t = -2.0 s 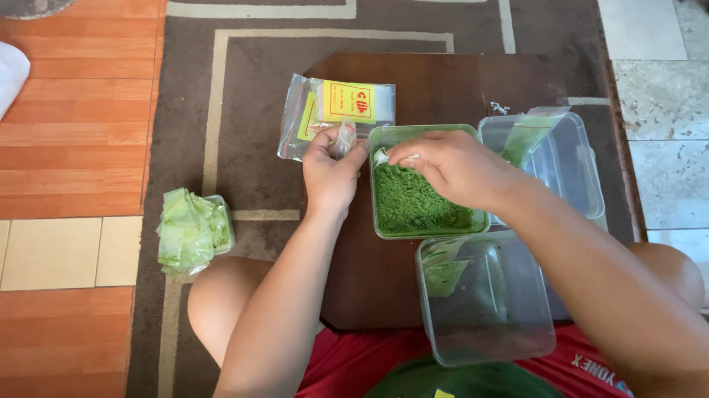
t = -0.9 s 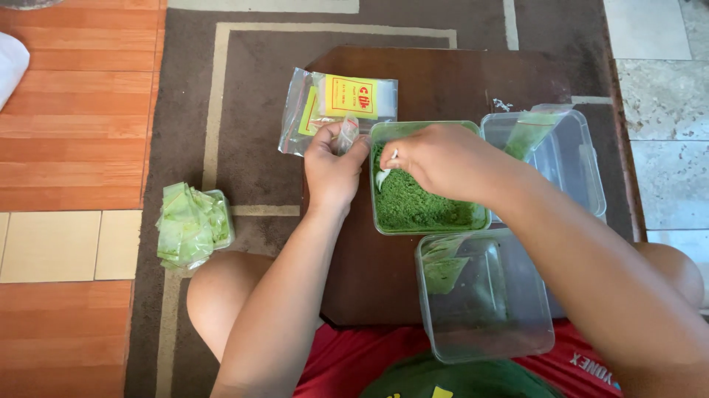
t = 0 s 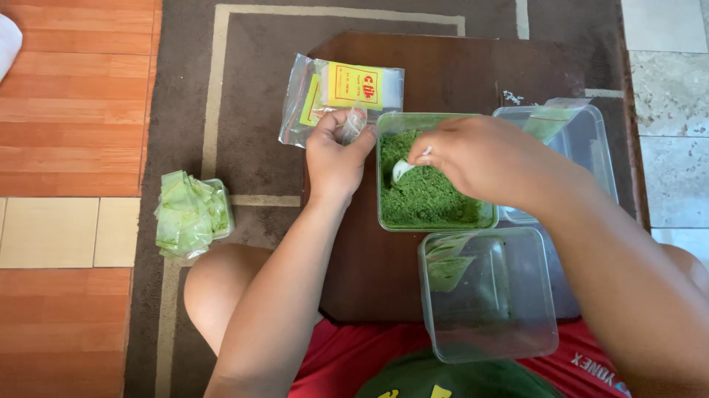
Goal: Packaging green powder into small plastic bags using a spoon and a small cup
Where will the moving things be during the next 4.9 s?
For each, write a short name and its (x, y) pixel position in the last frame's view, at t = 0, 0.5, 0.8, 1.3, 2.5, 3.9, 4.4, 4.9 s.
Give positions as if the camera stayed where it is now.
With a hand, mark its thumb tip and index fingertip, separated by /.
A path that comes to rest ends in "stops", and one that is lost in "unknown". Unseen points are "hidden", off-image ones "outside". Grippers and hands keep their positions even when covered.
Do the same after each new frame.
white plastic spoon: (412, 163) (461, 185) (483, 197) (510, 171) (509, 194) (442, 177) (444, 187) (481, 173)
right hand: (420, 161)/(425, 164) (488, 199)/(468, 193) (511, 216)/(494, 210) (538, 179)/(513, 169) (534, 193)/(516, 190) (457, 179)/(446, 176) (463, 187)/(451, 184) (498, 178)/(486, 172)

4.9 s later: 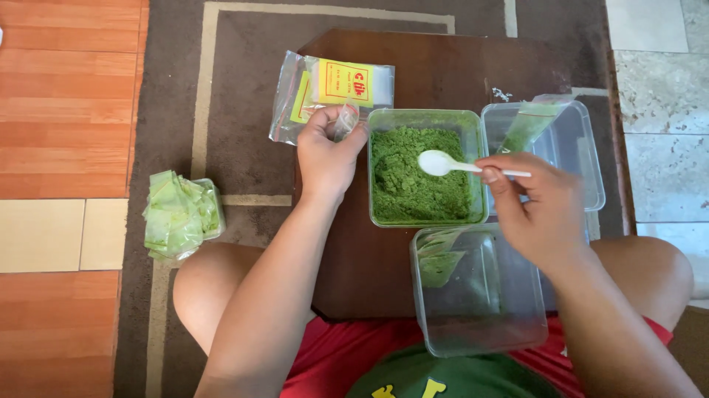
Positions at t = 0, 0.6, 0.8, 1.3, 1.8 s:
white plastic spoon: (470, 167) (487, 154) (463, 161) (468, 168) (461, 187)
right hand: (486, 172)/(475, 166) (501, 152)/(490, 150) (475, 162)/(463, 161) (486, 181)/(467, 171) (476, 213)/(463, 202)

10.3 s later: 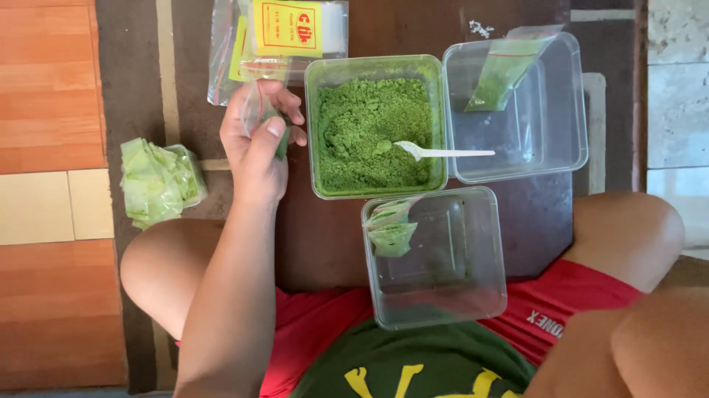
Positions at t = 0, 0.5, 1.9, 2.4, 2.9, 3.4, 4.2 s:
white plastic spoon: (442, 153) (442, 153) (400, 136) (385, 135) (410, 132) (390, 142) (388, 128)
small clear zip bag: (267, 121) (257, 116) (243, 110) (243, 107) (237, 104) (234, 109) (242, 102)
left hand: (276, 120)/(271, 85) (256, 124)/(262, 75) (222, 96)/(244, 67) (223, 97)/(243, 65) (218, 99)/(238, 68) (215, 98)/(232, 66) (229, 96)/(244, 67)

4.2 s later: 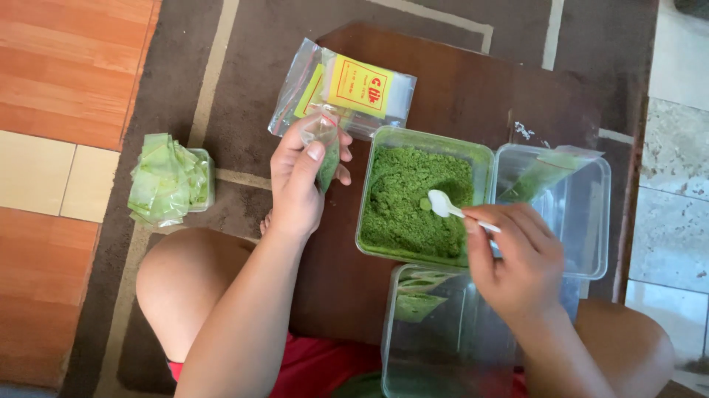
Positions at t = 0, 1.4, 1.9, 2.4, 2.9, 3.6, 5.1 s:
white plastic spoon: (461, 213) (452, 216) (475, 220) (453, 212) (445, 213) (463, 213) (469, 210)
right hand: (478, 215)/(466, 216) (465, 226)/(459, 224) (488, 229)/(484, 225) (471, 221)/(466, 214) (466, 217)/(455, 219) (475, 213)/(467, 214) (478, 213)/(463, 219)

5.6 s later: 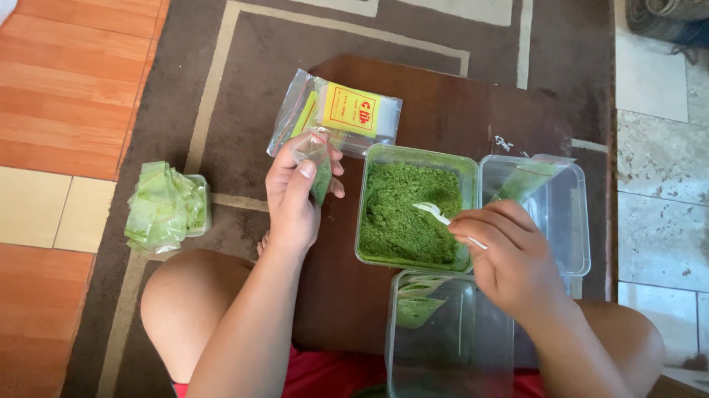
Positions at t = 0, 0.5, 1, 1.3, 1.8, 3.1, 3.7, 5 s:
white plastic spoon: (449, 222) (453, 218) (453, 216) (443, 209) (442, 215) (400, 205) (408, 227) (404, 229)
right hand: (465, 225)/(448, 229) (467, 221)/(452, 223) (462, 216)/(452, 220) (462, 210)/(452, 216) (458, 218)/(447, 221) (415, 215)/(402, 214) (428, 235)/(410, 240) (433, 238)/(419, 245)

